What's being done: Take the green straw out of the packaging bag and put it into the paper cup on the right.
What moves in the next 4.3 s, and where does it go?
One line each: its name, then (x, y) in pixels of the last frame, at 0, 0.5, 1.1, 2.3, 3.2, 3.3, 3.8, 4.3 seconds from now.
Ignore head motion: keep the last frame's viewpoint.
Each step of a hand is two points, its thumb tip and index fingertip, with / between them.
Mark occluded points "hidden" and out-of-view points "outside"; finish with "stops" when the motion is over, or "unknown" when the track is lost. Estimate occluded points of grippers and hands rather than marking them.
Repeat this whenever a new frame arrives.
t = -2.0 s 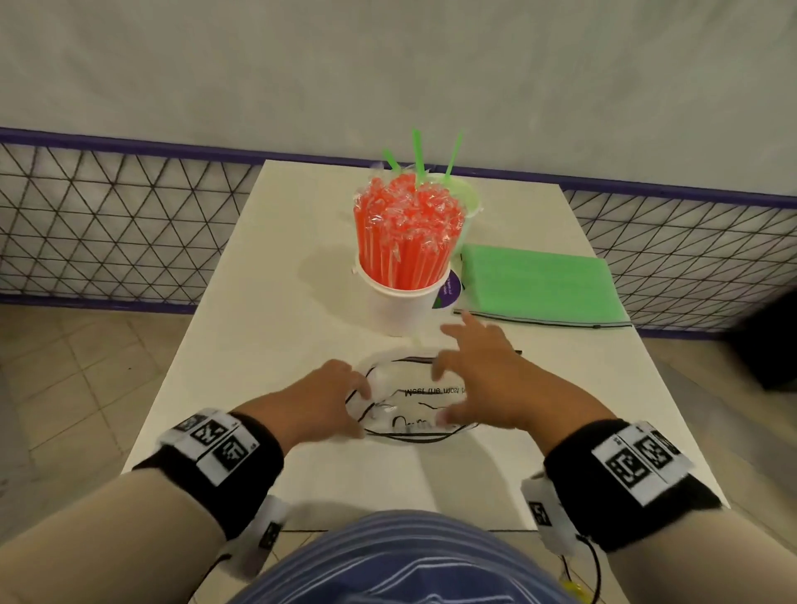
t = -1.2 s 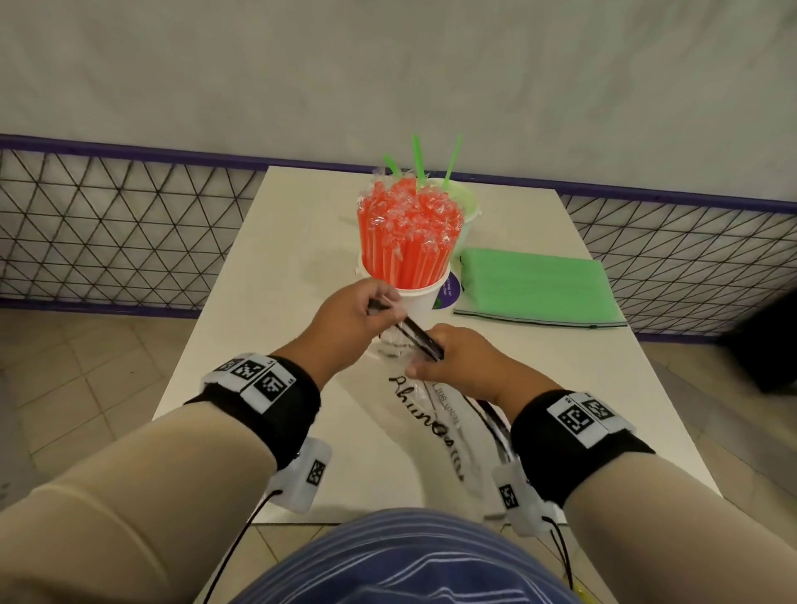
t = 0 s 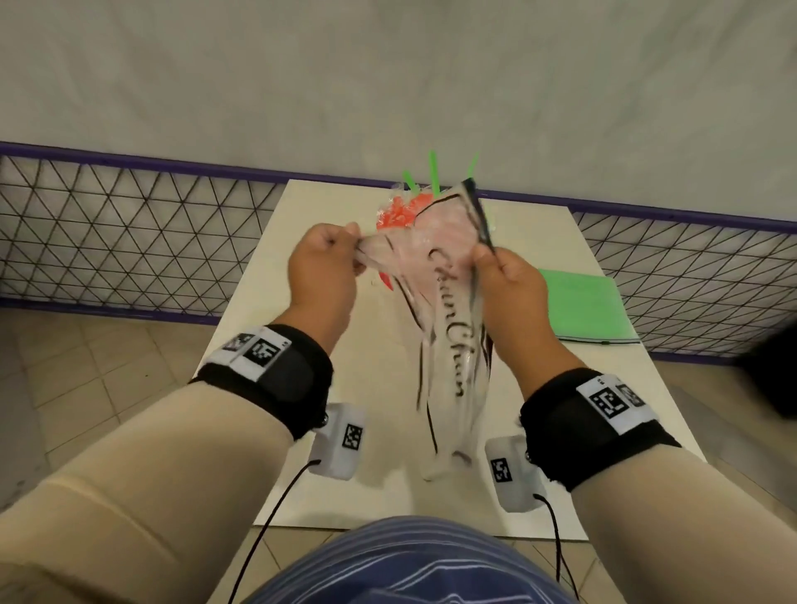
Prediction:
empty clear ChunChun zip bag: (442, 318) (437, 277) (444, 264) (434, 272) (424, 317) (422, 323) (423, 313) (434, 317)
left hand: (352, 225)/(358, 241) (429, 270)/(413, 266) (378, 220)/(375, 238) (406, 293)/(413, 259) (397, 332)/(415, 300) (395, 323)/(408, 289) (415, 338)/(422, 312) (371, 281)/(378, 303)
right hand: (475, 244)/(458, 263) (467, 221)/(464, 215) (494, 233)/(485, 212) (473, 257)/(459, 244) (479, 261)/(480, 246) (421, 329)/(462, 262) (431, 336)/(426, 305) (496, 286)/(486, 307)

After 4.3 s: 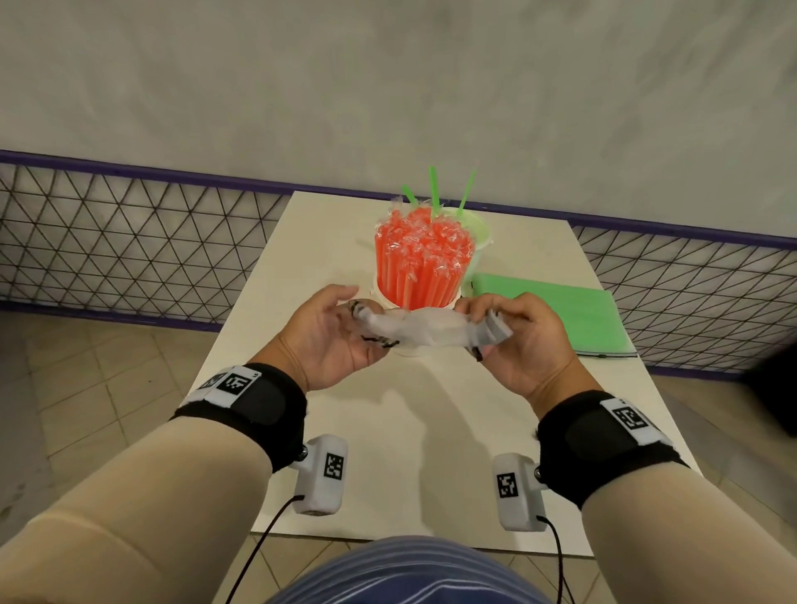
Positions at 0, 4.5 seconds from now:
empty clear ChunChun zip bag: (427, 328) (295, 243)

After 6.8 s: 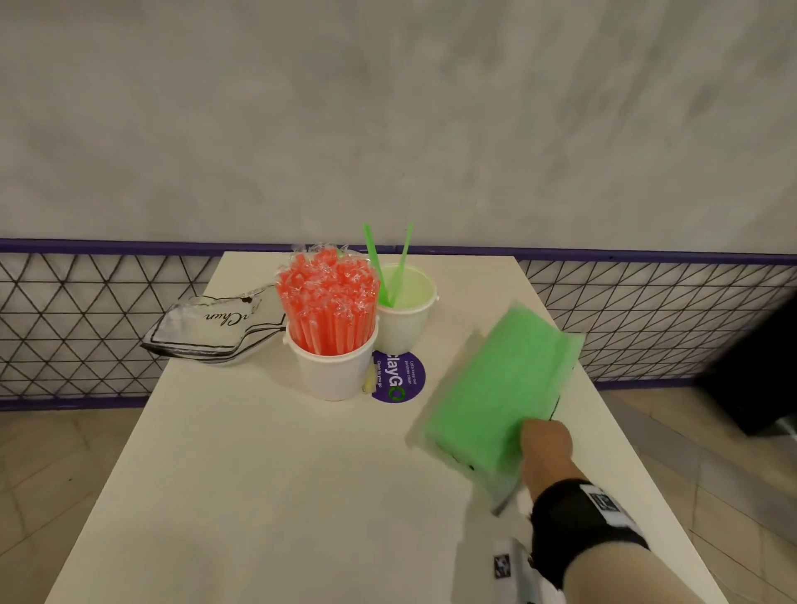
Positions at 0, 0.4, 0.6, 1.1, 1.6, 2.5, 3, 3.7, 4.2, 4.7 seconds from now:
zip bag of green straws: hidden hidden hidden hidden (382, 515) (369, 495) (369, 494) (367, 509) (362, 495) (360, 502)

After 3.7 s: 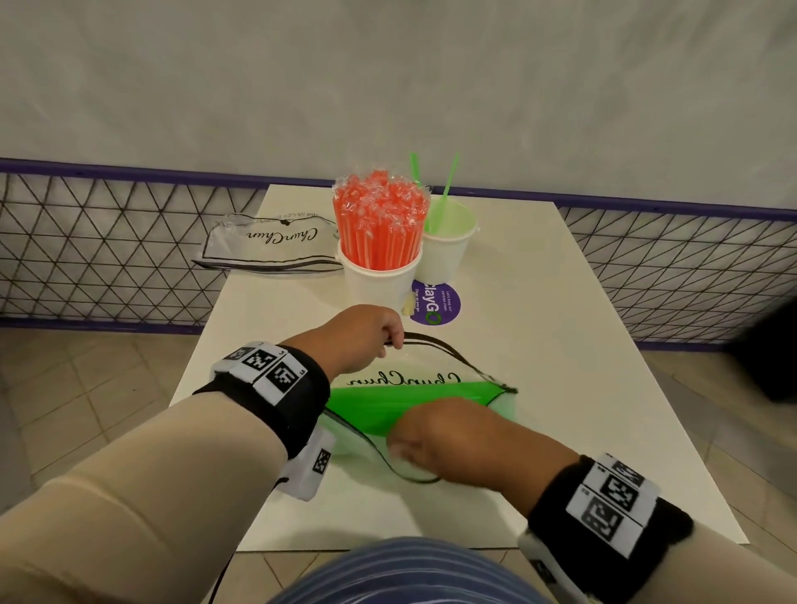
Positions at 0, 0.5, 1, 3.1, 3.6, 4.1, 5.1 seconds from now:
zip bag of green straws: (405, 408) (399, 400) (398, 404) (427, 417) (406, 418) (432, 422) (446, 416)
white paper cup with green straws: (445, 243) (445, 243) (445, 243) hidden (459, 293) (459, 293) (473, 293)
bunch of green straws: hidden hidden hidden hidden hidden (398, 392) (545, 148)
left hand: (378, 338)/(399, 349) (349, 432)/(358, 358) (365, 432)/(361, 368) unknown
right hand: (397, 451)/(398, 447) (431, 434)/(433, 358) (432, 439)/(439, 366) unknown

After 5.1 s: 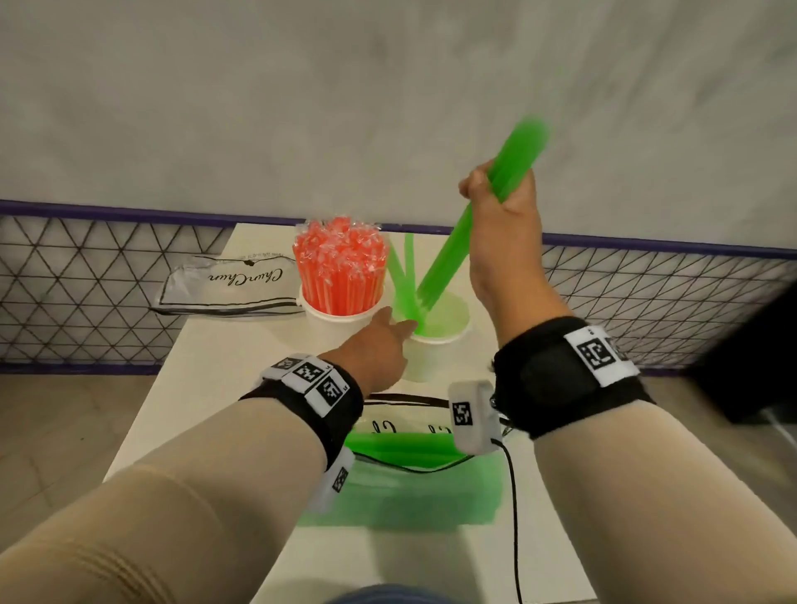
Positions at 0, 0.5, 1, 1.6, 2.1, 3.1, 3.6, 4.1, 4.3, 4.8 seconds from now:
zip bag of green straws: (405, 471) (405, 471) (405, 471) (384, 474) (379, 478) (399, 467) (399, 467) (399, 467) (399, 467) (359, 473)
white paper cup with green straws: (435, 339) (429, 360) (430, 358) (421, 361) (421, 361) (430, 357) (424, 358) stops
bunch of green straws: (477, 222) (445, 299) (425, 303) (425, 303) (425, 303) (425, 303) (425, 303) hidden hidden hidden
bunch of green straws: hidden hidden hidden hidden (321, 453) (474, 257) (455, 310) (435, 307) (435, 307) hidden
left hand: (401, 355)/(411, 317) (417, 359)/(407, 357) (417, 362)/(409, 354) (320, 453)/(329, 429) (310, 492)/(324, 433) (408, 371)/(397, 338) (412, 372)/(400, 359) (411, 373)/(404, 339) (384, 374)/(377, 364) (314, 479)/(331, 412)
right hand: (478, 175)/(479, 173) (435, 279)/(436, 277) (430, 307)/(459, 282) (324, 436)/(328, 430) (311, 463)/(309, 426) (482, 196)/(497, 185) (450, 287)/(462, 293) (461, 306)/(497, 294) (462, 269)/(477, 258) (311, 466)/(323, 433)

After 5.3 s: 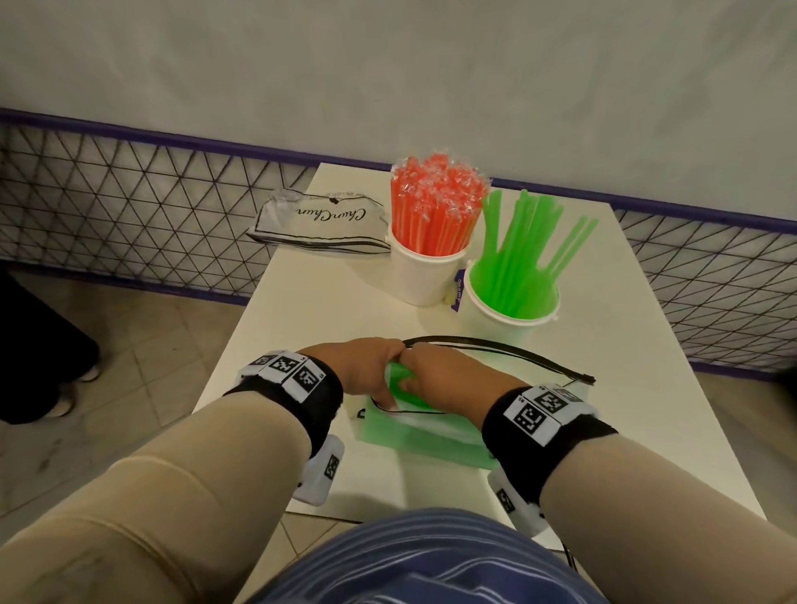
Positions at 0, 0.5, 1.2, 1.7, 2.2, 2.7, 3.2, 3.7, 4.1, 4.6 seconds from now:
zip bag of green straws: (455, 411) (462, 414) (498, 411) (498, 411) (498, 411) (463, 410) (468, 411) (472, 418) (469, 414) (497, 417)
bunch of green straws: (405, 382) (427, 365) (630, 194) (569, 257) (553, 264) (553, 264) (553, 264) (553, 264) (553, 264) hidden
bunch of green straws: hidden hidden hidden hidden hidden hidden hidden (431, 382) (509, 340) (596, 230)
left hand: (392, 409)/(403, 370) (425, 387)/(418, 372) (475, 333)/(470, 300) (506, 328)/(487, 310) (503, 333)/(493, 305) (435, 370)/(444, 363) (412, 422)/(419, 368) (417, 411)/(415, 377) (428, 407)/(425, 375) (499, 326)/(486, 290)
right hand: (401, 382)/(398, 362) (421, 372)/(429, 358) (626, 117)/(638, 111) (570, 219)/(578, 224) (531, 275)/(582, 251) (445, 341)/(444, 344) (415, 404)/(421, 377) (450, 387)/(442, 377) (456, 316)/(447, 301) (603, 185)/(606, 181)

